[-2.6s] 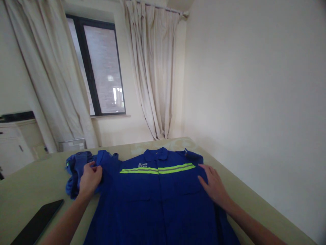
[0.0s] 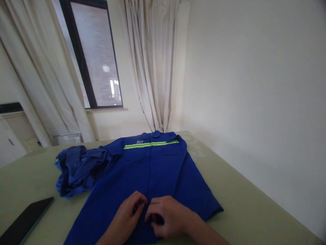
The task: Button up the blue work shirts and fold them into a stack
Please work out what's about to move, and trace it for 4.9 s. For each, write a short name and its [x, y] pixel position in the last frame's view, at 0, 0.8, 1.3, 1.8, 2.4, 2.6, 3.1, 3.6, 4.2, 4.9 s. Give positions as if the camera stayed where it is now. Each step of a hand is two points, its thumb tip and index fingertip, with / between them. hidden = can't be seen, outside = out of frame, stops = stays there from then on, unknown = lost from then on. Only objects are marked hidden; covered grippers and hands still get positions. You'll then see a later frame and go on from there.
left hand: [145, 200]/[147, 205] [151, 204]/[151, 201] [147, 207]/[155, 203] [155, 222]/[156, 227] [147, 209]/[158, 201] [150, 199]/[154, 197] [149, 193]/[152, 193] [150, 191]/[153, 191] [148, 189]/[151, 189] [151, 188]/[152, 187]
right hand: [152, 233]/[146, 221] [153, 193]/[155, 195] [152, 201]/[158, 207] [169, 174]/[167, 181] [149, 188]/[152, 192] [155, 184]/[154, 181] [157, 190]/[154, 189] [155, 193]/[152, 192] [154, 187]/[151, 189] [154, 185]/[153, 187]

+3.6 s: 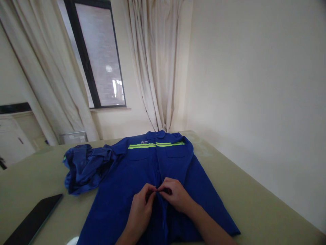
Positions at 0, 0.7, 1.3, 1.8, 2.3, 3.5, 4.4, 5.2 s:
blue work shirt with neon yellow stripes: [156, 178] [157, 178] [157, 180] [156, 180] [157, 180] [159, 180] [165, 191] [164, 193]
left hand: [155, 192]/[158, 191] [154, 190]/[157, 190] [156, 189]/[157, 188] [156, 183]/[158, 187] [155, 184]/[157, 186] [156, 196]/[159, 183] [165, 181]/[166, 182] [162, 176]/[163, 178]
right hand: [160, 194]/[157, 193] [160, 188]/[157, 190] [159, 185]/[158, 188] [157, 187]/[156, 189] [158, 185]/[158, 188] [170, 185]/[163, 180] [171, 182]/[169, 184] [165, 180]/[163, 183]

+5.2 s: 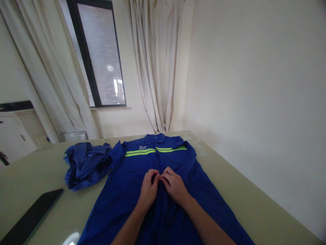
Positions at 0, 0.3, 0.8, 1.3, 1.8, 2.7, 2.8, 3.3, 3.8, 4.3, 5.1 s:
blue work shirt with neon yellow stripes: [160, 190] [161, 191] [163, 198] [163, 194] [163, 196] [162, 202] [163, 199] stops
left hand: [159, 174]/[160, 175] [159, 177]/[164, 175] [162, 201]/[168, 191] [161, 174]/[161, 174] [160, 174]/[165, 173] [159, 173]/[161, 171] [159, 169]/[160, 166] [156, 167]/[162, 165] unknown
right hand: [161, 177]/[159, 180] [166, 175]/[166, 175] [164, 177]/[161, 175] [165, 175]/[164, 177] [167, 173]/[168, 175] [166, 168]/[162, 164] [166, 167]/[163, 167] [164, 167]/[163, 167] [164, 167]/[163, 168] [162, 165]/[161, 167] [173, 164]/[169, 158]

